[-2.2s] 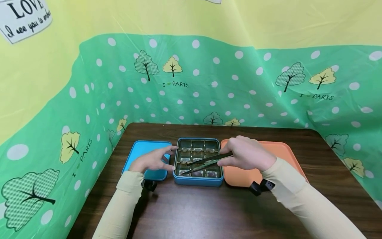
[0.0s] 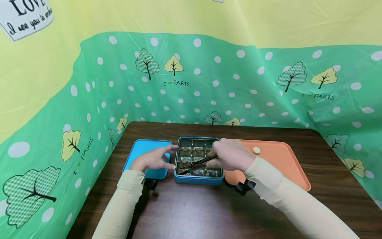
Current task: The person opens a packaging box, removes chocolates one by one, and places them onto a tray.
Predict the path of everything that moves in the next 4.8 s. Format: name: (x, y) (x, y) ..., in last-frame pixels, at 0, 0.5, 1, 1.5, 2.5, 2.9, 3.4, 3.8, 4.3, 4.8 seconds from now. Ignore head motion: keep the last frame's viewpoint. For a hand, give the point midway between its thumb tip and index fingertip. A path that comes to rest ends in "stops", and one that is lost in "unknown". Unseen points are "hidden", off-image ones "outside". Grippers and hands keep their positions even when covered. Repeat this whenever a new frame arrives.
metal tongs: (202, 162) (205, 164) (210, 163) (225, 155) (265, 166) (265, 171) (264, 172) (265, 172) (264, 164) (236, 160)
brown heart-shaped chocolate: (182, 171) (182, 170) (183, 168) (195, 158) (233, 165) (234, 172) stops
right hand: (216, 169) (220, 167) (223, 167) (242, 161) (282, 170) (281, 175) (279, 175) (283, 175) (281, 167) (250, 165)

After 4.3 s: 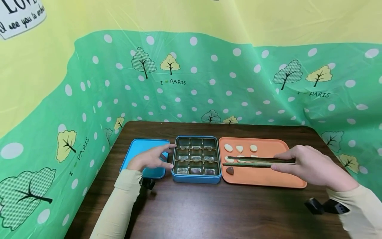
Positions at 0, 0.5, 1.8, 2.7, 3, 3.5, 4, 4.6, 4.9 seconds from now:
metal tongs: (260, 161) (233, 158) (211, 163) (214, 164) (216, 164) (212, 163) (218, 163) (228, 159) (238, 157)
dark oval chocolate: (196, 171) (196, 171) (196, 171) (195, 170) (195, 170) (195, 170) (196, 169) (199, 163) (208, 159)
right hand: (278, 164) (247, 162) (228, 169) (233, 171) (234, 170) (231, 171) (235, 170) (245, 165) (255, 162)

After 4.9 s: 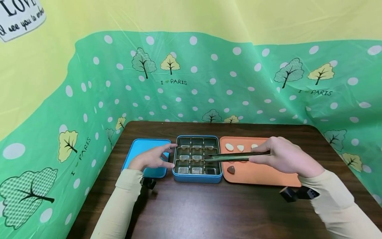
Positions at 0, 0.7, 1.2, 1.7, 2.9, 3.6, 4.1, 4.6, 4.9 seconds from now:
metal tongs: (239, 157) (270, 164) (275, 171) (275, 171) (254, 161) (231, 161) (222, 164) (223, 165) (229, 164)
dark oval chocolate: (208, 159) (239, 164) (245, 169) stops
right hand: (256, 162) (288, 167) (293, 173) (293, 174) (268, 164) (250, 165) (240, 168) (241, 169) (247, 169)

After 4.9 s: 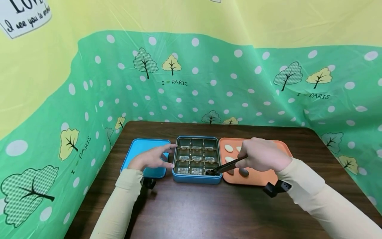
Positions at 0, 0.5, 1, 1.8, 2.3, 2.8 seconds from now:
metal tongs: (229, 165) (236, 161) (254, 158) (288, 171) (290, 172) hidden
dark square chocolate: (210, 173) (211, 168) (222, 160) (258, 171) stops
right hand: (247, 170) (257, 165) (273, 161) (314, 174) (316, 176) unknown

